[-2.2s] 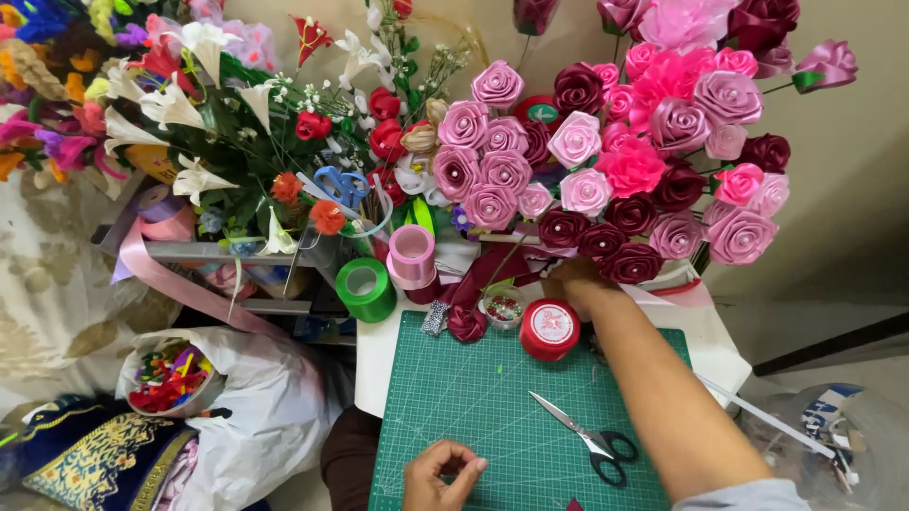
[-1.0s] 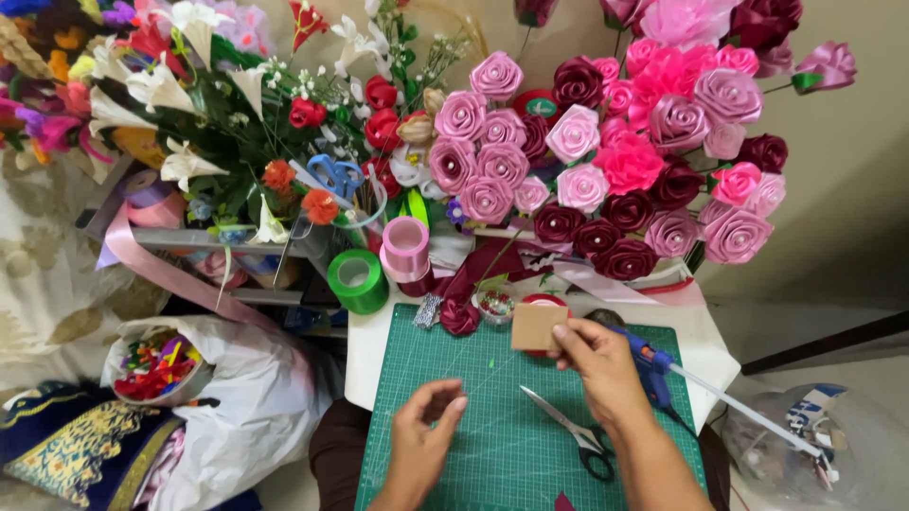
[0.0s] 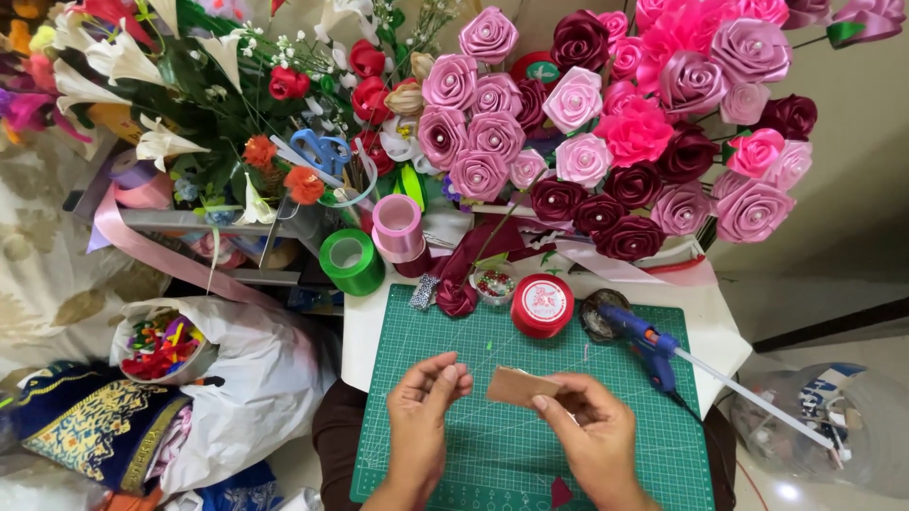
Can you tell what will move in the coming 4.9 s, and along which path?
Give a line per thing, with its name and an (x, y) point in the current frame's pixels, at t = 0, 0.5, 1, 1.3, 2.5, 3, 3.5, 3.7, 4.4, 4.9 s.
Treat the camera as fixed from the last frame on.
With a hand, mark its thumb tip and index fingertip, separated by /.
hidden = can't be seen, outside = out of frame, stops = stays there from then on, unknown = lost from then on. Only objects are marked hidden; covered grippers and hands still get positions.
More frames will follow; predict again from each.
small brown cardboard piece: (521, 389) (518, 401) (511, 425) (510, 423) (526, 412) stops
wide green satin ribbon roll: (351, 261) (351, 261) (351, 261) (351, 261) (377, 304) (469, 411) (413, 358) (426, 337) (433, 331) (433, 331)
left hand: (454, 370)/(456, 356) (493, 416)/(532, 369) (470, 423)/(536, 407) (476, 413)/(535, 406) (373, 357)/(359, 343) (463, 453)/(450, 430) (420, 385)/(408, 369) (436, 366)/(424, 349) (462, 483)/(483, 461) (476, 411)/(500, 405)
right hand: (537, 401)/(543, 384) (533, 438)/(532, 426) (503, 461)/(525, 381) (505, 471)/(519, 384) (545, 400)/(537, 386) (520, 399)/(499, 383) (569, 392)/(549, 387) (587, 416)/(568, 407) outside (516, 427)/(521, 385)

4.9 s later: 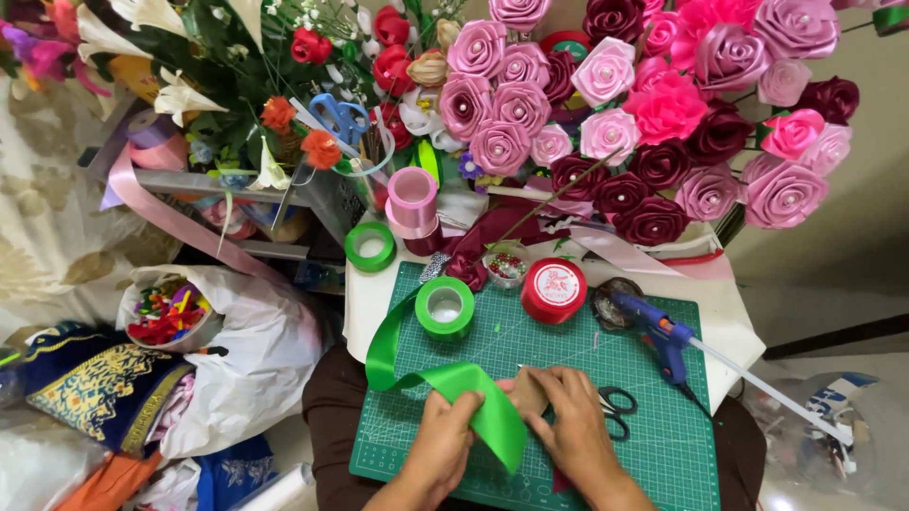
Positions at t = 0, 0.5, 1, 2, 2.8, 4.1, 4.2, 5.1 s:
small brown cardboard piece: (528, 393) (578, 418) (546, 433) (546, 444) (533, 420) hidden hidden hidden
wide green satin ribbon roll: (445, 308) (451, 309) (455, 312) (448, 315) (446, 286) (442, 299) stops
left hand: (483, 392)/(507, 388) (542, 378)/(547, 375) (553, 406)/(556, 377) (552, 420)/(556, 383) (542, 409)/(555, 375) (522, 427)/(499, 457) (521, 428)/(497, 456) (488, 406)/(515, 416)
right hand: (522, 413)/(529, 370) (593, 415)/(602, 378) (555, 421)/(551, 395) (566, 477)/(563, 465) (543, 448)/(547, 439) (523, 435)/(524, 431) (521, 437)/(522, 427) (519, 494)/(504, 481)

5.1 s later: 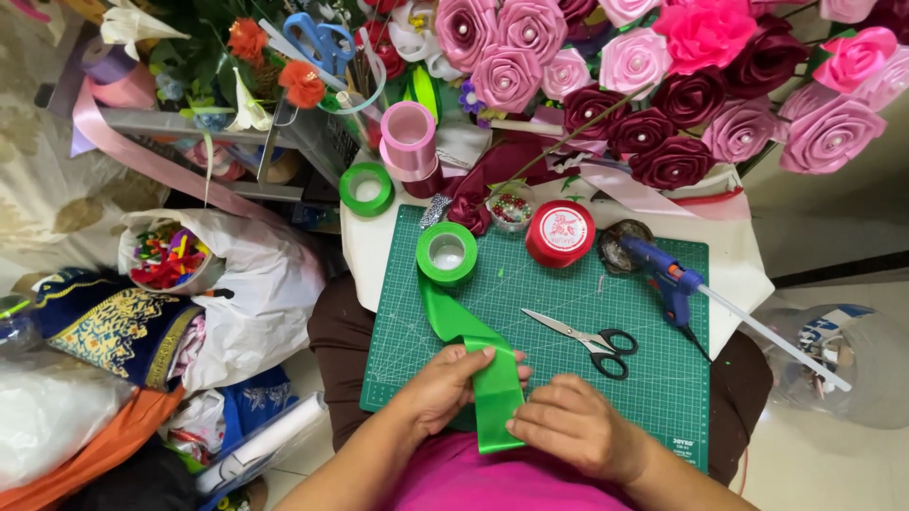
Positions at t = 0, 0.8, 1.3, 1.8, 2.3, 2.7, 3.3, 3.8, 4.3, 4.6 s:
wide green satin ribbon roll: (446, 254) (447, 255) (444, 255) (444, 255) (449, 259) (450, 258) (453, 260) (459, 264) stops
left hand: (495, 350)/(521, 358) (478, 374)/(492, 399) (464, 362)/(492, 366) (450, 357)/(476, 356) (430, 356)/(458, 367) (437, 362)/(453, 371) (433, 359)/(463, 358) (419, 344)/(451, 363) (428, 359)/(454, 361) (413, 373)/(440, 379)
right hand: (526, 437)/(512, 424) (485, 395)/(495, 405) (482, 426)/(478, 411) (482, 439)/(468, 430) (453, 376)/(450, 364) (445, 380)/(436, 360) (462, 427)/(447, 420) (449, 369)/(446, 354) (473, 307)/(473, 287) (530, 221)/(561, 194)

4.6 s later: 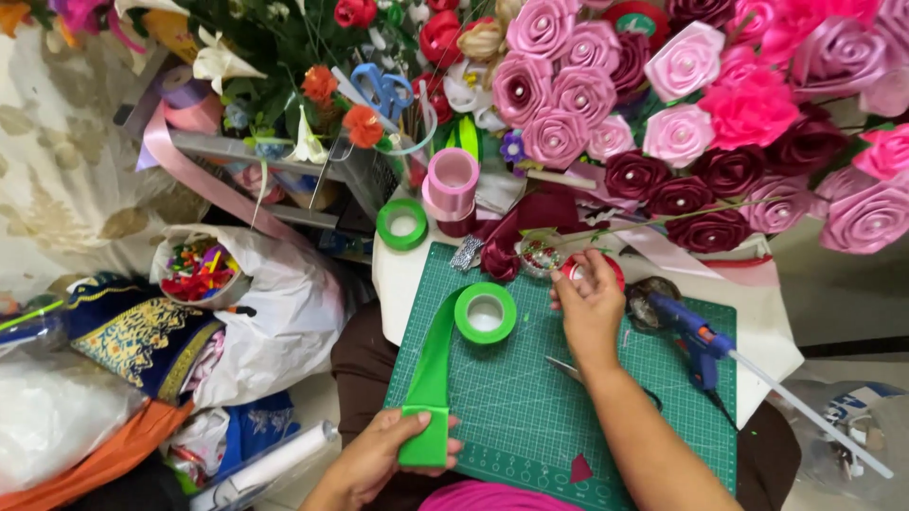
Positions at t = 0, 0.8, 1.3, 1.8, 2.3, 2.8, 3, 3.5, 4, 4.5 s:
wide green satin ribbon roll: (484, 314) (481, 325) (480, 326) (491, 325) (510, 304) stops
maroon ribbon rose on a stem: (500, 261) (543, 252) stops
left hand: (430, 415)/(456, 424) (434, 384)/(458, 379) (443, 366)/(463, 354) (461, 371)/(482, 360) (492, 370)/(513, 366) (504, 417)/(515, 421) (488, 406)/(523, 412) (482, 410)/(500, 426) (481, 406)/(503, 417) (475, 402)/(504, 406)
right hand: (557, 273)/(588, 249) (579, 203)/(570, 196) (567, 209)/(559, 205) (563, 219)/(574, 196) (561, 331)/(553, 323) (523, 465)/(508, 448) (519, 495)/(503, 480) (492, 434)/(488, 417) (489, 428)/(484, 395) (494, 475)/(480, 466)

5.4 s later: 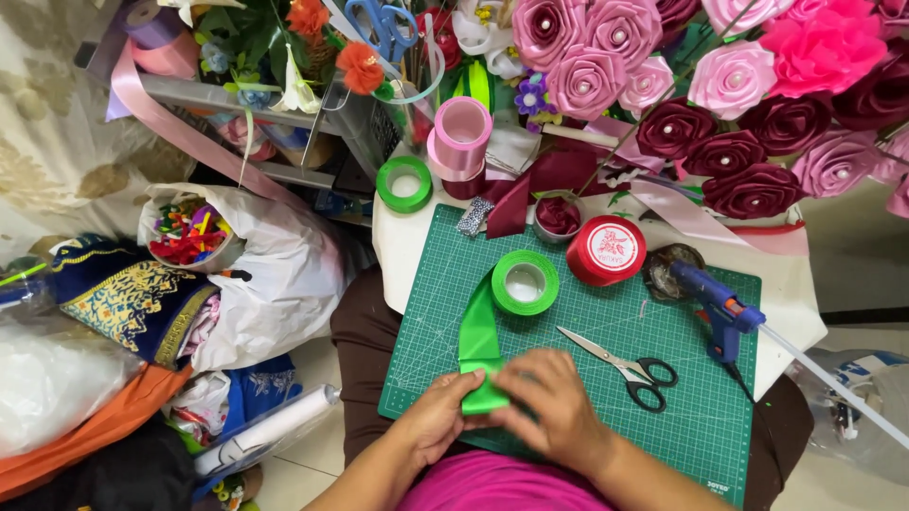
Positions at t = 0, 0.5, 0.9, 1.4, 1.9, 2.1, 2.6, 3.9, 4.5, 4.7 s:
wide green satin ribbon roll: (524, 284) (522, 291) (521, 296) (520, 299) (518, 299) (519, 299) (526, 266) (513, 267) stops
left hand: (485, 371)/(501, 378) (473, 358)/(507, 367) (467, 353)/(495, 379) (478, 370)/(488, 385) (481, 371)/(503, 376) (475, 374)/(500, 381) (482, 398)/(508, 411) (479, 376)/(512, 384) (480, 382)/(502, 396) (485, 391)/(496, 405)
right hand: (493, 413)/(496, 378) (498, 441)/(486, 430) (487, 385)/(490, 372) (475, 435)/(483, 401) (475, 440)/(480, 417) (505, 352)/(514, 318) (528, 317)/(521, 280) (505, 483)/(496, 473) (494, 415)/(493, 398) (493, 422)/(492, 401)

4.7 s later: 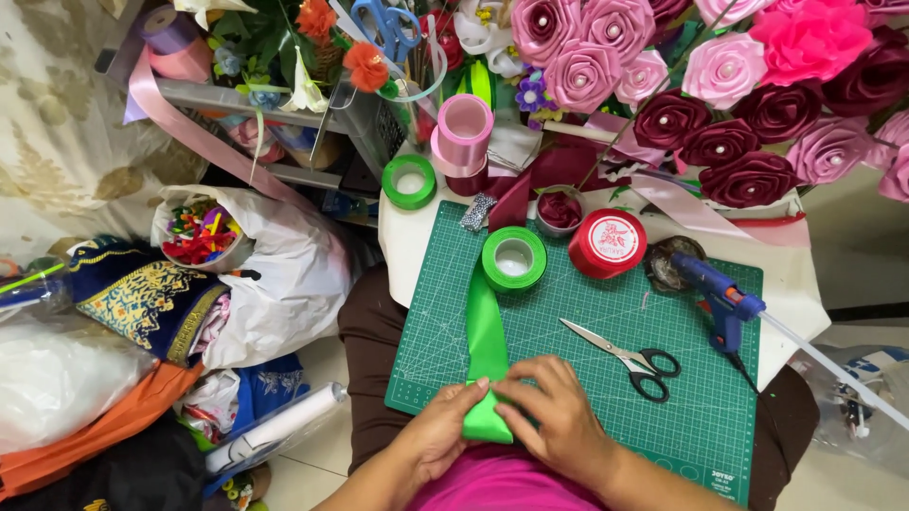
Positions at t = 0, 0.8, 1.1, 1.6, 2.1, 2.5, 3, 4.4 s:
wide green satin ribbon roll: (513, 258) (512, 260) (515, 262) (516, 261) (518, 263) (522, 266) (524, 269) (520, 283)
left hand: (489, 380)/(500, 394) (479, 366)/(503, 376) (480, 363)/(503, 371) (491, 372)/(506, 377) (472, 347)/(509, 359) (461, 347)/(504, 365) (484, 365)/(494, 372) (486, 365)/(509, 371)
right hand: (497, 406)/(496, 386) (498, 407)/(495, 397) (489, 374)/(487, 361) (512, 420)/(494, 404) (508, 435)/(493, 425) (499, 369)/(498, 358) (484, 405)/(488, 389) (583, 273)/(622, 206)

